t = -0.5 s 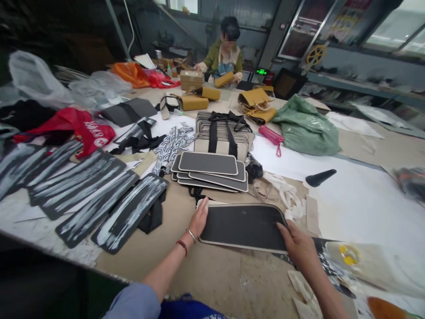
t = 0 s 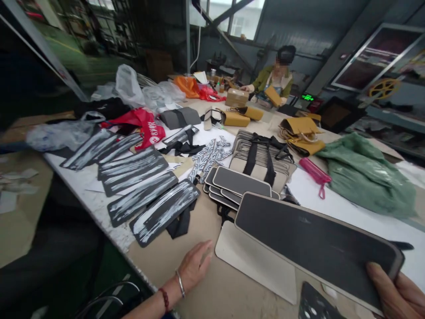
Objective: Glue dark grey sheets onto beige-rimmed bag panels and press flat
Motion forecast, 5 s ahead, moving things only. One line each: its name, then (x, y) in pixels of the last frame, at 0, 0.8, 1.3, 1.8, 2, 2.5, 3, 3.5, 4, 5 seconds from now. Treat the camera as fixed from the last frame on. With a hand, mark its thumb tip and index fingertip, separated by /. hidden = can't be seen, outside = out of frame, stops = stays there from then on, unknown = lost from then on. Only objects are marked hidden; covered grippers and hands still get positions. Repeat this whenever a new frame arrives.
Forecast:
beige-rimmed panel with dark grey face: (260, 229) (248, 185) stops
dark grey glue-backed sheet: (165, 211) (168, 212) (175, 203) (210, 215) (218, 224) (259, 257) (249, 242) (242, 272) (254, 282) (248, 258)
left hand: (210, 255)/(215, 243) (135, 234)/(134, 234) (154, 230)/(153, 225) (195, 225)/(201, 222) (208, 243)/(215, 237) (276, 264)/(270, 244) (257, 233)/(241, 210) (214, 257)/(205, 266) (218, 258)/(212, 255) (223, 247)/(215, 252)

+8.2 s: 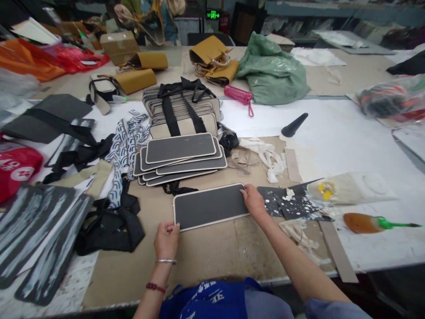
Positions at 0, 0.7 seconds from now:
left hand: (178, 223)/(173, 223) (194, 208)/(189, 196)

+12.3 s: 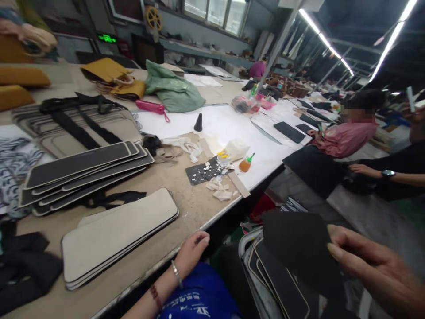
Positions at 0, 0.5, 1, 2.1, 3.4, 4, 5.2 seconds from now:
dark grey glue-backed sheet: hidden (225, 215) (128, 233) (128, 224) stops
left hand: (212, 238)/(211, 240) (158, 220)/(169, 222) (54, 257)/(61, 265) (62, 253)/(65, 261) (68, 252)/(70, 259) (67, 254)/(69, 260) (58, 257)/(64, 263)

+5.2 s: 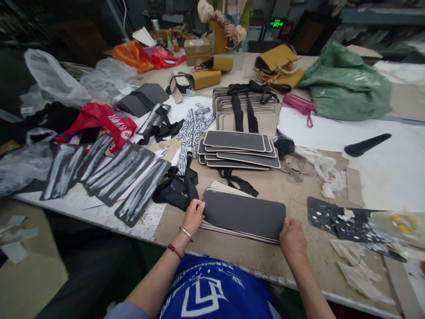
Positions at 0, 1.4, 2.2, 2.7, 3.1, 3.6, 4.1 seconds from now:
left hand: (203, 203)/(203, 208) (205, 202)/(204, 207) (206, 203)/(204, 207) (205, 204)/(204, 208) (204, 207)/(203, 198) (230, 212)/(226, 195) (254, 236)/(257, 216)

